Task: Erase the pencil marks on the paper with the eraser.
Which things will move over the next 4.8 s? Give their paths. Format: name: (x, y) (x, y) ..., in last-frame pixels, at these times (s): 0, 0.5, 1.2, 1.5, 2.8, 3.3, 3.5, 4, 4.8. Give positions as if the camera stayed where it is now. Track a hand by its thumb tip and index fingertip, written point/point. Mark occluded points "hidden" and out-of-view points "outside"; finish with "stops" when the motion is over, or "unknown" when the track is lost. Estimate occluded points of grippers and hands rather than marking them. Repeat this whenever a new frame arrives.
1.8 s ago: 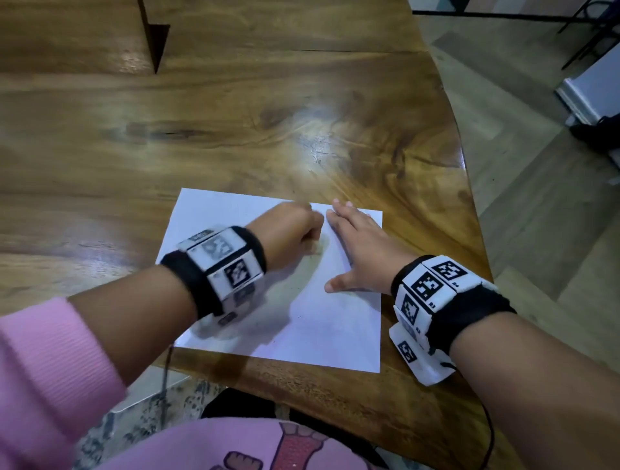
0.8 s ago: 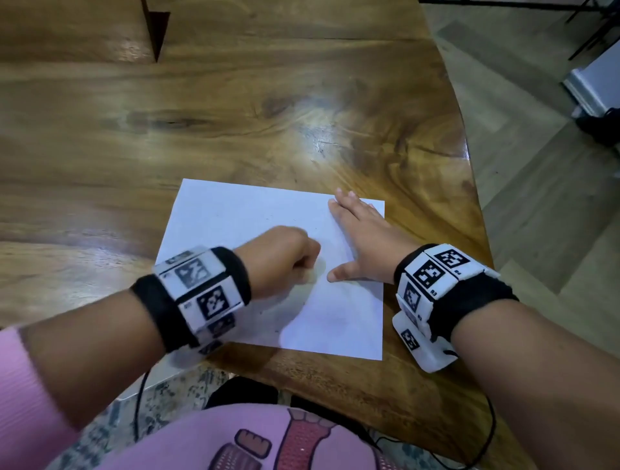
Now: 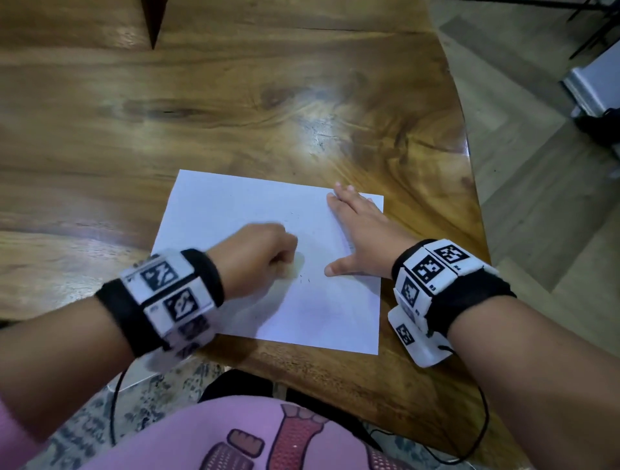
white eraser: (290, 270) (292, 330) (299, 327) hidden (277, 320) (235, 310) (254, 283) (308, 204) (317, 201)
left hand: (288, 267)/(281, 269) (288, 321)/(281, 327) (295, 325)/(283, 327) (302, 298)/(296, 303) (274, 312)/(266, 315) (233, 310)/(226, 310) (261, 285)/(247, 277) (312, 199)/(303, 194) (316, 201)/(312, 198)
right hand: (320, 271)/(328, 189) (320, 270)/(328, 188) (321, 271)/(327, 189) (321, 270)/(327, 189) (320, 270)/(327, 188) (340, 265)/(358, 189) (335, 271)/(354, 193) (314, 275)/(336, 191) (314, 276)/(337, 190)

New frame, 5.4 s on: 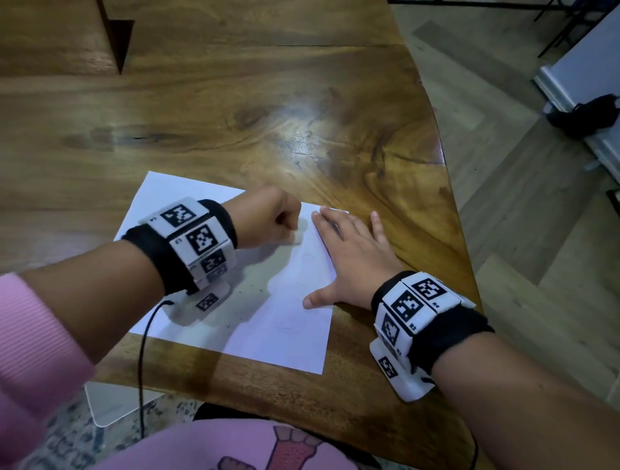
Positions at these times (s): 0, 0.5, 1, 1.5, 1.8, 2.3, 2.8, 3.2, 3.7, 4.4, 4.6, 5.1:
white eraser: (294, 237) (303, 212) (306, 244) (289, 216) (290, 232) (309, 242) (307, 262) (307, 251) (309, 219) (308, 255) (314, 227) (314, 251)
left hand: (299, 236)/(291, 231) (301, 212)/(299, 208) (306, 236)/(303, 233) (292, 217)/(287, 212) (293, 232)/(284, 227) (303, 239)/(300, 234) (309, 258)/(307, 249) (308, 248)/(306, 240) (310, 219)/(308, 212) (310, 252)/(307, 247) (315, 223)/(314, 215) (313, 242)/(308, 242)
right hand: (298, 301)/(312, 206) (298, 302)/(314, 205) (297, 302)/(313, 205) (296, 302)/(314, 204) (298, 302)/(320, 207) (297, 300)/(326, 204) (300, 304)/(335, 208) (307, 321)/(335, 210) (305, 321)/(333, 213) (305, 327)/(328, 214) (307, 328)/(328, 213) (308, 332)/(329, 212)

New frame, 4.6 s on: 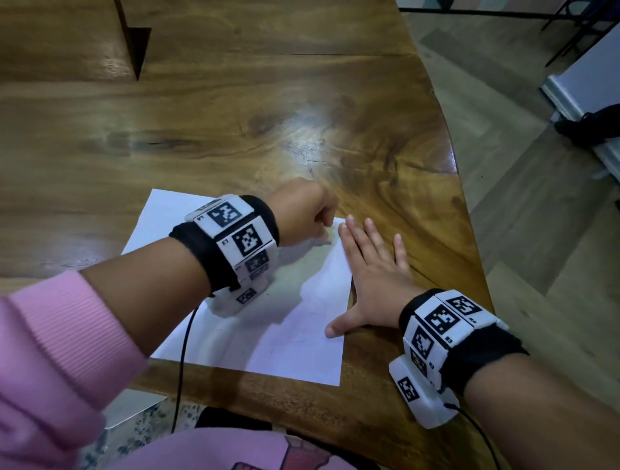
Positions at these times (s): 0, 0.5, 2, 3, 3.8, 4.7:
white eraser: (327, 235) (327, 259) (335, 234) (320, 291) (298, 323) (292, 348)
left hand: (329, 231)/(328, 223) (326, 250)/(322, 249) (334, 232)/(333, 230) (320, 284)/(316, 281) (292, 317)/(289, 320) (286, 336)/(287, 337)
right hand: (320, 337)/(342, 221) (321, 340)/(343, 220) (329, 319)/(339, 225) (332, 328)/(340, 225) stops

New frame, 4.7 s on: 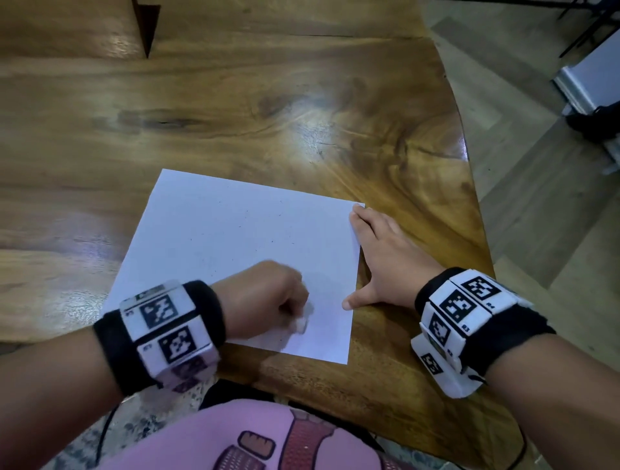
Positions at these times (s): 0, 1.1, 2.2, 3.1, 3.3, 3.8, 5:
white eraser: (299, 325) (281, 334) (329, 262) (323, 298) (322, 277) (333, 287) (326, 262)
left hand: (294, 313)/(295, 314) (276, 324)/(277, 331) (327, 260)/(325, 258) (325, 286)/(321, 283) (320, 275)/(316, 274) (331, 282)/(328, 279) (324, 259)/(321, 258)

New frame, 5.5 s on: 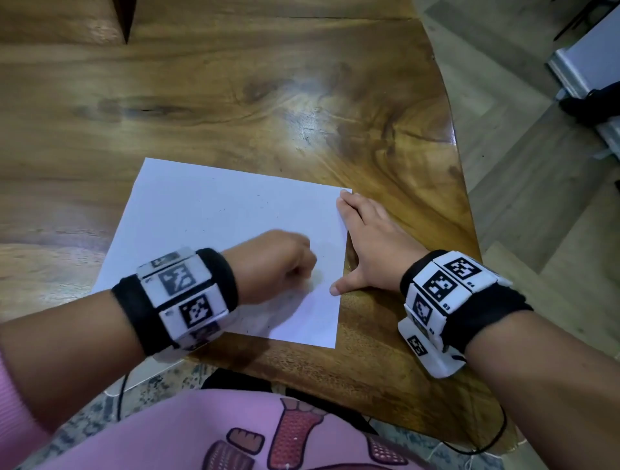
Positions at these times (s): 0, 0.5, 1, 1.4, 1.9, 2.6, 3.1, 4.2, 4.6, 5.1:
white eraser: (305, 285) (292, 319) (320, 278) (316, 285) (287, 319) (322, 240) (316, 263) (321, 248) (317, 287) (296, 252)
left hand: (301, 280)/(296, 283) (289, 309)/(289, 313) (317, 275)/(311, 277) (312, 281)/(309, 281) (283, 312)/(283, 316) (324, 238)/(318, 231) (314, 255)/(314, 253) (323, 246)/(319, 240) (311, 276)/(311, 280) (296, 248)/(292, 250)

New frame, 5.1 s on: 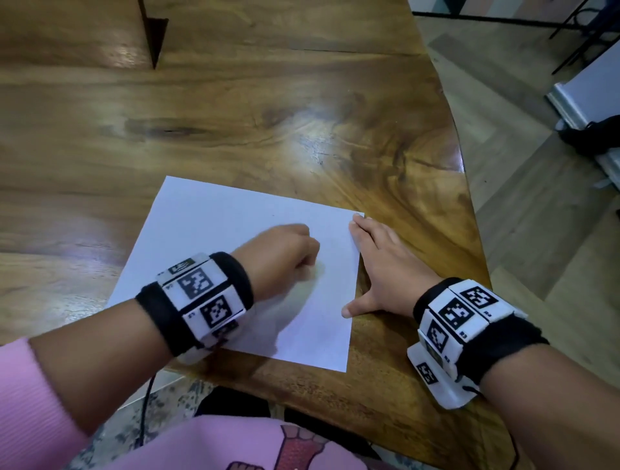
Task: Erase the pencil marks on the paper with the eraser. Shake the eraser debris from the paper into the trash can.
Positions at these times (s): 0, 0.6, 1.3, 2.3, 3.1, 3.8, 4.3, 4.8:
white eraser: (309, 273) (272, 162) (268, 137) (268, 137) (268, 137) (268, 137) (268, 137) hidden
white sheet of paper: (242, 262) (242, 262) (242, 262) (242, 268) (245, 254) (175, 296) outside outside
left hand: (310, 269)/(305, 271) (272, 159)/(269, 154) (194, 228)/(168, 191) (194, 248)/(151, 220) (162, 233)/(157, 226) (74, 307)/(51, 303) outside outside
right hand: (337, 314)/(348, 216) (336, 314)/(347, 214) (330, 269)/(346, 214) (336, 257)/(347, 221) (356, 240)/(348, 223) (304, 245)/(296, 226) (85, 340)/(48, 326) (66, 401)/(52, 392)

